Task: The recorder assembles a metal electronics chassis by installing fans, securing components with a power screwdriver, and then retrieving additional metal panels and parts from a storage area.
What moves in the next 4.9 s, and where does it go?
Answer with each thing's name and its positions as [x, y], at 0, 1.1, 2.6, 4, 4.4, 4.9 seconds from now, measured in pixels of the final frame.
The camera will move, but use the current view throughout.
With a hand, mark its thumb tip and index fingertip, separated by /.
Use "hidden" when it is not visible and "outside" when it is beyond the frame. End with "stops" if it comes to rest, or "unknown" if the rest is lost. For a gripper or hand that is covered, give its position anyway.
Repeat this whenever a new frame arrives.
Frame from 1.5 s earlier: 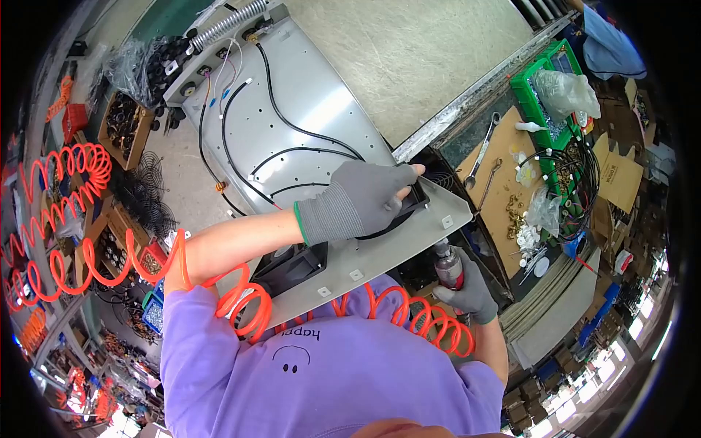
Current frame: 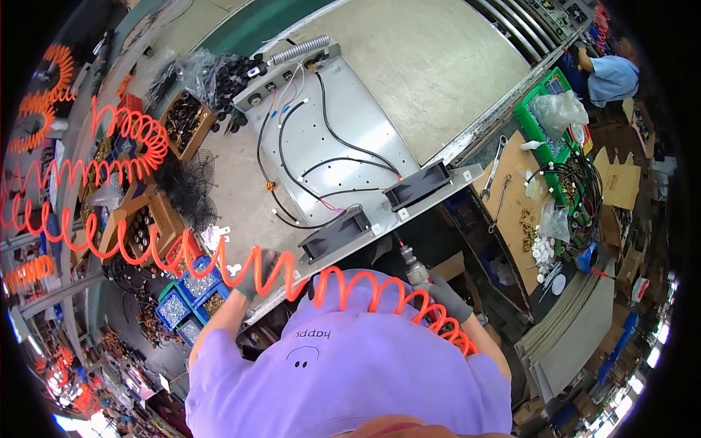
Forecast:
red and silver pneumatic screwdriver: [423, 285] [438, 290] [435, 280] [433, 276] [428, 271] [434, 279]
left hand: [272, 253]/[277, 256] [404, 242]/[409, 245] [397, 222]/[408, 222] [387, 216]/[394, 215] [346, 268]/[348, 269] [367, 191]/[378, 177]
right hand: [417, 288]/[412, 281] [431, 306]/[425, 285] [427, 295]/[423, 274] [422, 289]/[421, 268] [417, 287]/[417, 265] [420, 291]/[427, 263]

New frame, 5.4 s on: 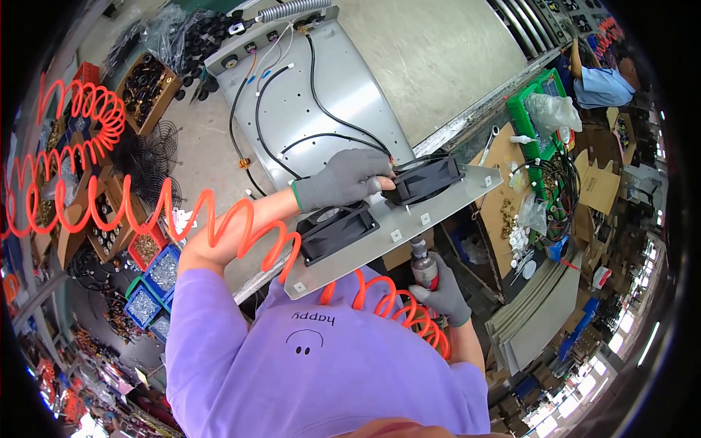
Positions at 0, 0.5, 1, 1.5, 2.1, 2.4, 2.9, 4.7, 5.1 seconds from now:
red and silver pneumatic screwdriver: [427, 277] [430, 278] [430, 276] [430, 274] [428, 271] [437, 271] [433, 247] [408, 265] [412, 269]
left hand: [388, 186]/[387, 176] [385, 185]/[384, 181] [387, 188]/[386, 183] [391, 190]/[389, 185] [387, 194]/[386, 188] [276, 162]/[279, 153] [155, 299]/[146, 308] [296, 251]/[299, 247] [367, 219]/[372, 214]
right hand: [412, 289]/[419, 258] [415, 290]/[423, 261] [416, 286]/[424, 263] [417, 285]/[424, 262] [414, 283]/[422, 250] [429, 284]/[429, 258] [426, 258]/[422, 244] [400, 281]/[400, 260] [406, 290]/[401, 259]

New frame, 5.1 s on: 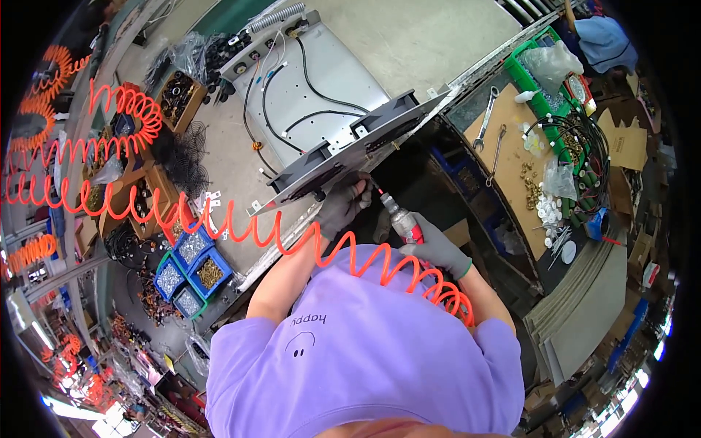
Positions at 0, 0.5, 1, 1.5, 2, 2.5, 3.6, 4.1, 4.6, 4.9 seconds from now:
red and silver pneumatic screwdriver: [411, 231] [412, 233] [412, 233] [411, 231] [407, 217] [403, 216] [400, 209] stops
left hand: [362, 182]/[369, 180] [362, 176]/[373, 174] [362, 168]/[372, 178] [366, 168]/[374, 176] [297, 216]/[303, 216] [309, 140]/[314, 137] [331, 147]/[337, 146] [329, 147]/[338, 145] [327, 148]/[333, 145] [310, 140]/[320, 136]
right hand: [404, 253]/[401, 223] [406, 252]/[403, 219] [406, 252]/[401, 219] [407, 250]/[400, 224] [401, 232]/[397, 208] [396, 230]/[395, 203] [391, 222]/[394, 199] stops

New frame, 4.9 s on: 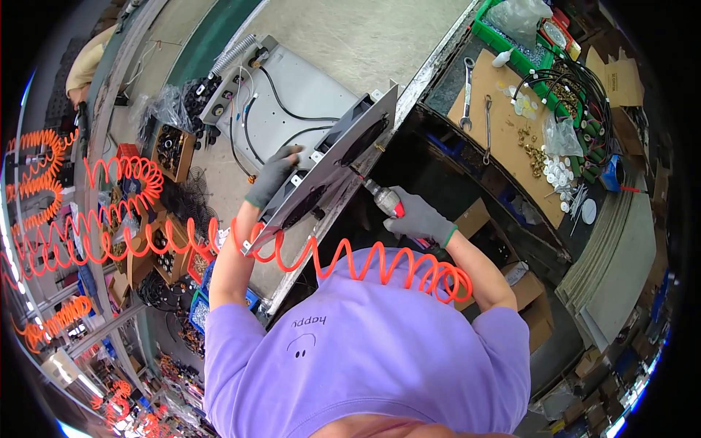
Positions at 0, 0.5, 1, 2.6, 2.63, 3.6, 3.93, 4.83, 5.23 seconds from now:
red and silver pneumatic screwdriver: [395, 207] [400, 215] [412, 224] [428, 186] [428, 186] [431, 171] [430, 172] [419, 185] [422, 181]
left hand: [295, 163]/[305, 156] [308, 241]/[312, 238] [353, 179]/[363, 179] [357, 133]/[355, 108] [358, 133]/[355, 109] [346, 133]/[361, 106] [350, 134]/[362, 105] [365, 132]/[358, 102] [349, 134]/[361, 107]
right hand: [389, 225]/[388, 197] [394, 232]/[391, 205] [406, 244]/[404, 215] [416, 193]/[411, 174] [418, 191]/[410, 175] [427, 186]/[426, 160] [426, 187]/[421, 159] [408, 194]/[409, 179] [412, 191]/[412, 173]

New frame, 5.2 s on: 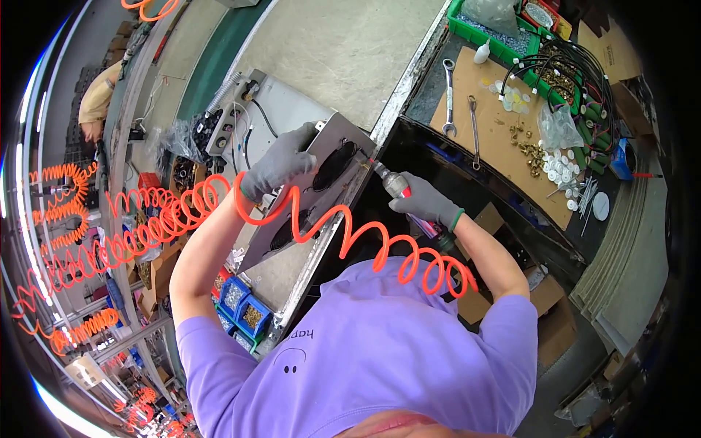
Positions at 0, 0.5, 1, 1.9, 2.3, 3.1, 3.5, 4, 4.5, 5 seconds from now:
left hand: [311, 164]/[327, 134] [313, 165]/[327, 132] [312, 164]/[328, 133] [312, 160]/[325, 131] [314, 157]/[327, 129] [317, 154]/[327, 129] [321, 154]/[326, 127] stops

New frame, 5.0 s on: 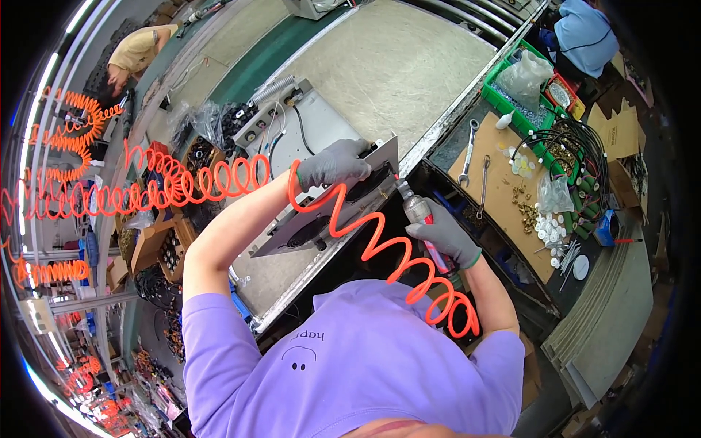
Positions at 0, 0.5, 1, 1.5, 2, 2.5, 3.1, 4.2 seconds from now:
red and silver pneumatic screwdriver: [423, 220] [424, 218] [424, 218] [425, 215] [373, 278] [281, 263] [276, 255] [276, 255]
metal chassis with two fans: [312, 149] [312, 149] [312, 149] [312, 149] [312, 149] [312, 149] [312, 149] [307, 176]
left hand: [365, 170]/[366, 155] [365, 171]/[366, 156] [364, 171]/[367, 155] [370, 170]/[372, 147] [220, 269]/[227, 250] [267, 342]/[274, 338] [245, 180]/[245, 176] [259, 121]/[259, 119]
right hand: [410, 230]/[412, 215] [411, 229]/[413, 211] [412, 229]/[413, 211] [414, 228]/[415, 209] [361, 295]/[362, 286] [273, 274]/[277, 268] [383, 199]/[385, 196] [373, 177]/[383, 168]

